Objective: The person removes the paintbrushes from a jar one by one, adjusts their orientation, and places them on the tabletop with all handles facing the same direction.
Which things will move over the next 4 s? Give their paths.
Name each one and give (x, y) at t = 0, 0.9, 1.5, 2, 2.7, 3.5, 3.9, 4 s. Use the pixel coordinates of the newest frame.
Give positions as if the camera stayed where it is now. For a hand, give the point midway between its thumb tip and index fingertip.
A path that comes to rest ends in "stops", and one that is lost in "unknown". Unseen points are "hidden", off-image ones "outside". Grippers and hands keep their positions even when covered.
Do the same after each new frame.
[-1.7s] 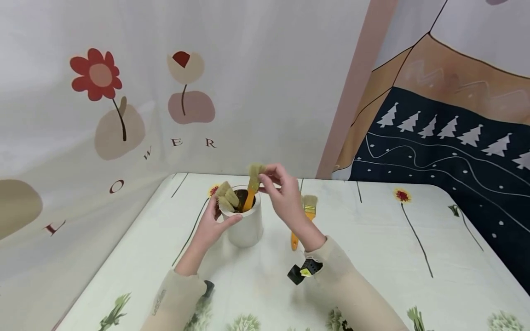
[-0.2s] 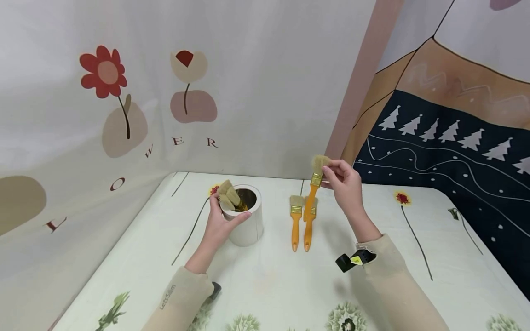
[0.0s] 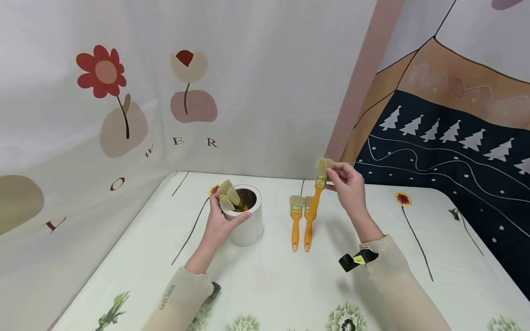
narrow orange-handled paintbrush: (318, 188) (324, 203) (324, 215) (321, 221) stops
right hand: (321, 169) (327, 184) (327, 192) (320, 206) (319, 208) (300, 193) (282, 189) (276, 189)

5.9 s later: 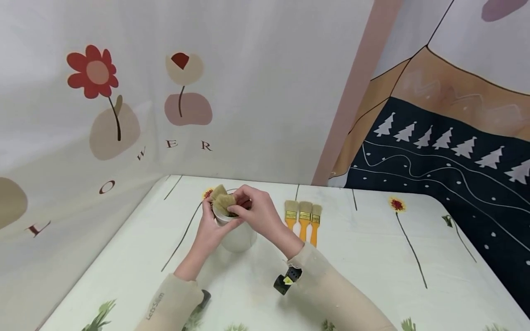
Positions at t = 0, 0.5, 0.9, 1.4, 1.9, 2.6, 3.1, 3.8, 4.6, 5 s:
narrow orange-handled paintbrush: (227, 204) (246, 191) (270, 179) (322, 189) (340, 203) (340, 224) (337, 232) (332, 229) stops
right hand: (222, 206) (244, 179) (278, 171) (325, 178) (340, 188) (339, 207) (334, 217) (324, 216) (324, 213) (320, 202)

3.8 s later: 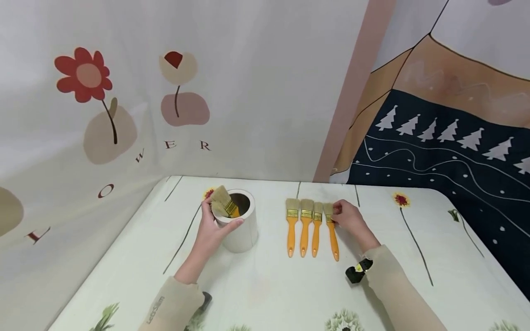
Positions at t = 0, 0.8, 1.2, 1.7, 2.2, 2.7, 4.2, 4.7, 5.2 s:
narrow orange-handled paintbrush: hidden hidden hidden hidden hidden (228, 206) (235, 206) (259, 185) (306, 179)
right hand: (326, 213) (326, 210) (322, 199) (291, 194) (258, 194) (221, 201) (226, 200) (264, 171) (312, 162)

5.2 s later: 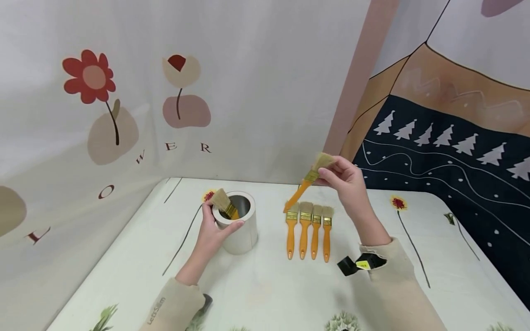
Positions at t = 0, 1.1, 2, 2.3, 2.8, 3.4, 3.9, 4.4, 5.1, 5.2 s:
narrow orange-handled paintbrush: (307, 182) (349, 204) (339, 230) stops
right hand: (312, 165) (350, 186) (337, 213) (334, 214) (335, 213) (326, 192) (271, 191) (223, 203) (221, 213) (222, 213)

